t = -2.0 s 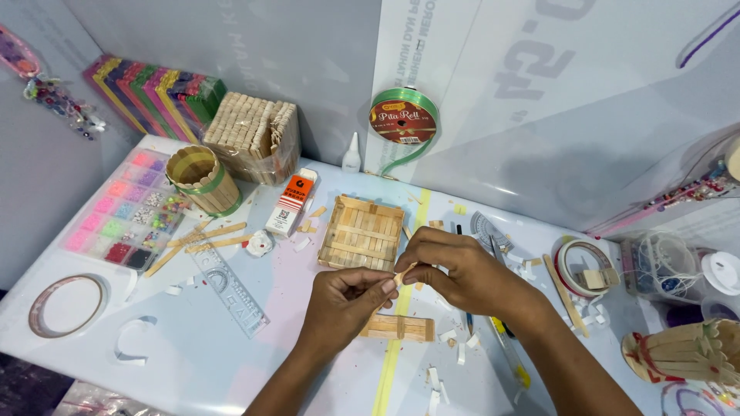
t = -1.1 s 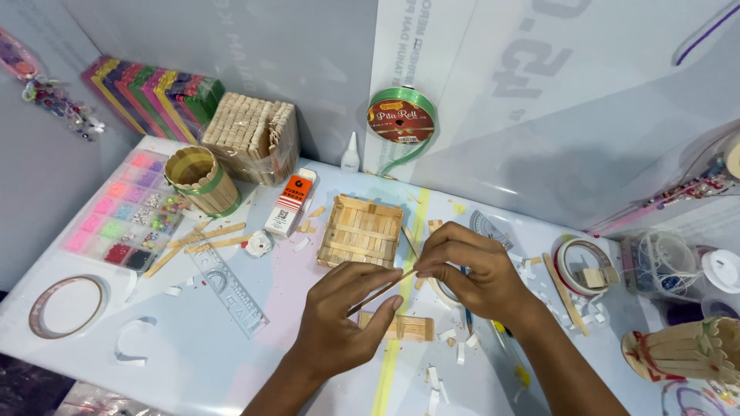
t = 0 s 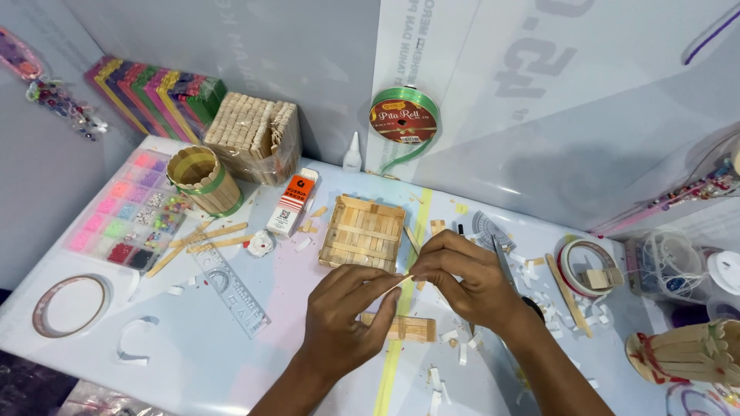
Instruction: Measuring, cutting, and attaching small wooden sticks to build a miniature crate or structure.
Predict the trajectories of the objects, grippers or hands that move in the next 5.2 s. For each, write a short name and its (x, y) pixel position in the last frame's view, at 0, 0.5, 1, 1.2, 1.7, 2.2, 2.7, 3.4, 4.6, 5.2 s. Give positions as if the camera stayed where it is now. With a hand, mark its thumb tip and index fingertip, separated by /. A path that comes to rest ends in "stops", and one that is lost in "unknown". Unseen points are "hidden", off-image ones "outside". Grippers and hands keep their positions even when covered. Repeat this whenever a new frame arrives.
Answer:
wooden popsicle stick: (392, 288) (393, 286) (397, 278) (398, 279) (397, 277) (401, 277) (404, 276) (388, 267) (366, 264) (369, 266)
left hand: (394, 286)/(400, 276) (400, 286)/(399, 274) (393, 286)/(396, 279) (394, 288)/(397, 281) (391, 285)/(394, 276) (397, 285)/(399, 280) (400, 281)/(403, 280) (390, 272)/(390, 270) (372, 264)/(371, 256) (375, 266)/(374, 257)
right hand: (420, 267)/(412, 271) (409, 279)/(408, 262) (410, 278)/(401, 255) (410, 277)/(401, 263) (407, 276)/(400, 263) (410, 273)/(402, 266) (406, 275)/(396, 272) (457, 276)/(473, 288) (519, 306)/(516, 306) (516, 310)/(520, 298)

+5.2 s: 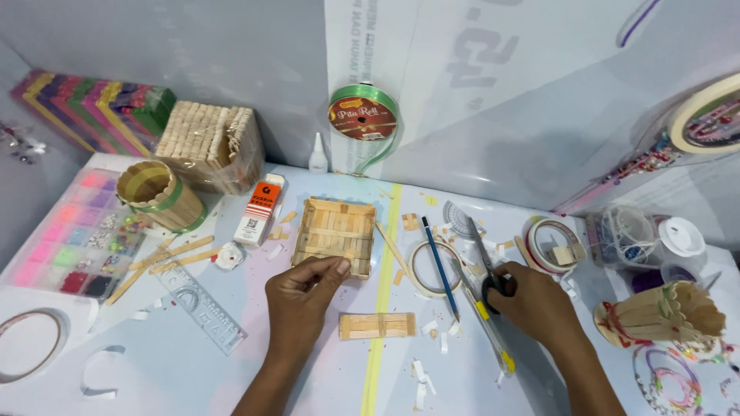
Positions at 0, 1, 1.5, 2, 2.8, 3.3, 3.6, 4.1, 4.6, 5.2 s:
black-handled scissors: (490, 273) (429, 288) (335, 312) (335, 312) (487, 278) stops
blue pencil: (441, 269) (296, 180) (151, 185) (161, 166) stops
wooden popsicle stick: (341, 267) (334, 254) (336, 259) (339, 263) (343, 267) (342, 266) (343, 266) (366, 285) (380, 287) (377, 289)
left hand: (347, 267)/(346, 258) (336, 257)/(337, 253) (339, 263)/(338, 283) (343, 261)/(345, 257) (349, 265)/(346, 256) (349, 265)/(346, 256) (348, 265)/(346, 255) (373, 283)/(374, 278) (378, 292)/(381, 291) (378, 294)/(380, 289)
right hand: (490, 295)/(494, 282) (348, 187)/(341, 181) (176, 158)/(172, 163) (330, 171)/(317, 139) (485, 306)/(482, 295) (497, 296)/(497, 283) (494, 295)/(497, 276) (441, 294)/(437, 270) (384, 289)/(371, 279) (379, 293)/(368, 283)

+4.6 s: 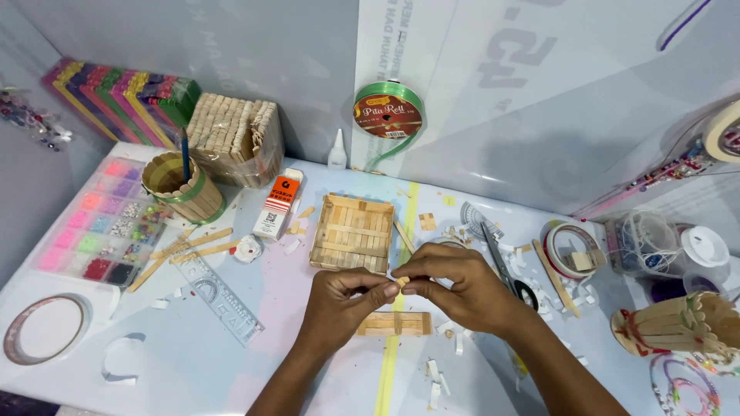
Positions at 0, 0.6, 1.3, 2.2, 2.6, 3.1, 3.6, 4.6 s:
wooden popsicle stick: (399, 283) (396, 285) (397, 286) (403, 290) (400, 290) (400, 294) (379, 294) (367, 284)
right hand: (404, 286)/(391, 275) (399, 289)/(388, 279) (399, 290)/(387, 282) (405, 298)/(391, 282) (407, 287)/(394, 282) (412, 292)/(401, 283) (425, 291)/(418, 261) (500, 302)/(503, 278)

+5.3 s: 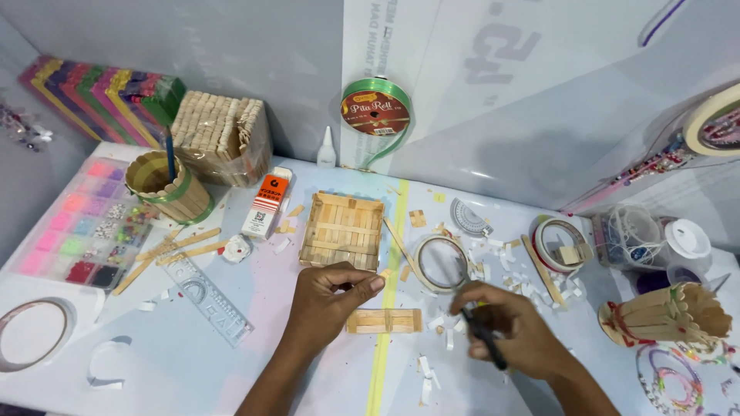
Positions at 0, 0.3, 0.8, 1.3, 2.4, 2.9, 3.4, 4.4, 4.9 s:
black-handled scissors: (474, 324) (421, 311) (416, 306) (418, 306) (416, 310) (428, 320) (460, 289) (480, 253) (480, 253)
wooden popsicle stick: (361, 285) (363, 289) (367, 290) (367, 291) (366, 291) (373, 297) (365, 283) (384, 292) (405, 296)
left hand: (382, 283)/(383, 280) (386, 288)/(385, 284) (388, 289)/(388, 290) (389, 291)/(390, 289) (389, 291)/(388, 291) (397, 298)/(397, 297) (388, 281)/(390, 277) (403, 292)/(403, 287) (404, 297)/(401, 298)
right hand: (465, 349)/(454, 315) (421, 349)/(407, 311) (416, 345)/(403, 314) (414, 337)/(404, 312) (410, 336)/(399, 311) (413, 347)/(408, 322) (444, 320)/(451, 289) (442, 286)/(437, 285) (412, 295)/(409, 297)

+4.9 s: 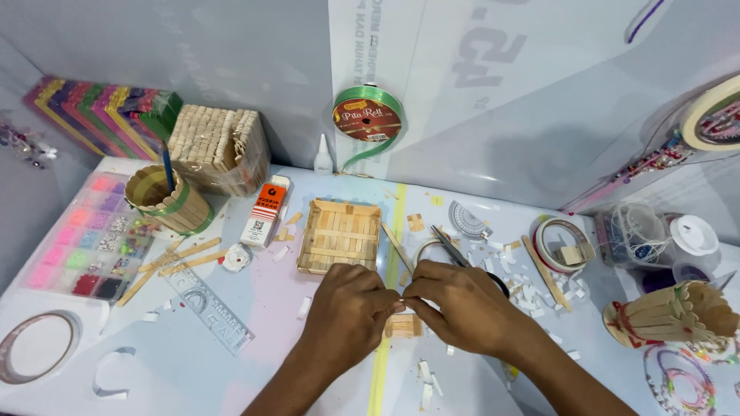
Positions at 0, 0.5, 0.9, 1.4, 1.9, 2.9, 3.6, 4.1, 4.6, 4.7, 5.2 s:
black-handled scissors: (460, 259) (460, 259) (460, 259) (460, 259) (460, 259) (473, 277) (470, 319) (431, 332) (428, 327) stops
wooden popsicle stick: (401, 302) (398, 238) (392, 237) (420, 257) (439, 252) (407, 238) (411, 242) (439, 279) stops
left hand: (400, 302)/(397, 303) (389, 268)/(381, 255) (405, 278)/(402, 275) (413, 293)/(410, 289) (406, 282)/(406, 272) (377, 268)/(379, 264) (380, 270)/(383, 265) (406, 294)/(406, 293) stops
right hand: (408, 300)/(405, 302) (421, 275)/(416, 279) (411, 283)/(404, 285) (413, 285)/(411, 288) (418, 275)/(417, 285) (484, 300)/(482, 268) (471, 348)/(455, 319) (429, 351)/(414, 334) (427, 345)/(408, 329) (426, 345)/(409, 329) (421, 345)/(409, 330)

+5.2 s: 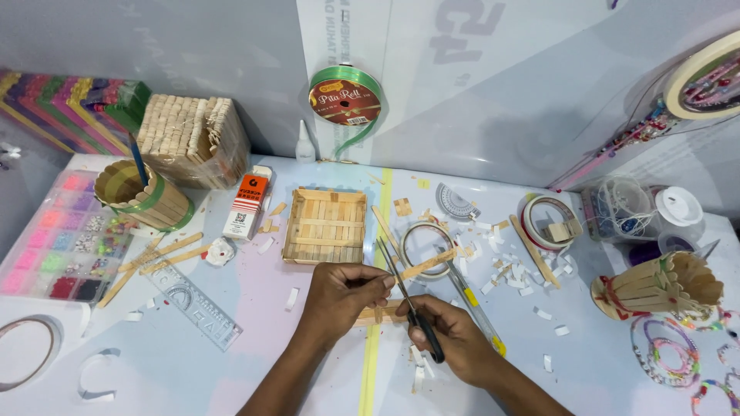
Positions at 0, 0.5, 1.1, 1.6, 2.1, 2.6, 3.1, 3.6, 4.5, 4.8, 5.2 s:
black-handled scissors: (412, 310) (412, 313) (408, 317) (402, 316) (449, 292) (467, 255) stops
wooden popsicle stick: (428, 263) (427, 265) (421, 276) (412, 261) (414, 264) (414, 264) hidden hidden hidden hidden hidden
small cut piece of wooden stick: hidden hidden hidden hidden (375, 262) (376, 263) (389, 268) (393, 268) (391, 281) (393, 278) (412, 275)
left hand: (393, 283)/(392, 276) (394, 283)/(392, 280) (388, 289)/(394, 286) (389, 290)/(392, 289) (377, 263)/(378, 258) (376, 263)/(379, 259) (391, 274)/(393, 270) (391, 272)/(393, 273) (398, 285)/(385, 274) (392, 282)/(388, 272) (400, 285)/(398, 263)
right hand: (410, 328)/(398, 314) (408, 332)/(398, 316) (406, 336)/(392, 326) (401, 337)/(392, 330) (437, 304)/(441, 276) (475, 268)/(474, 254) (394, 266)/(393, 273) (409, 269)/(397, 258) (399, 291)/(395, 285) (404, 288)/(393, 279) (419, 280)/(416, 268)

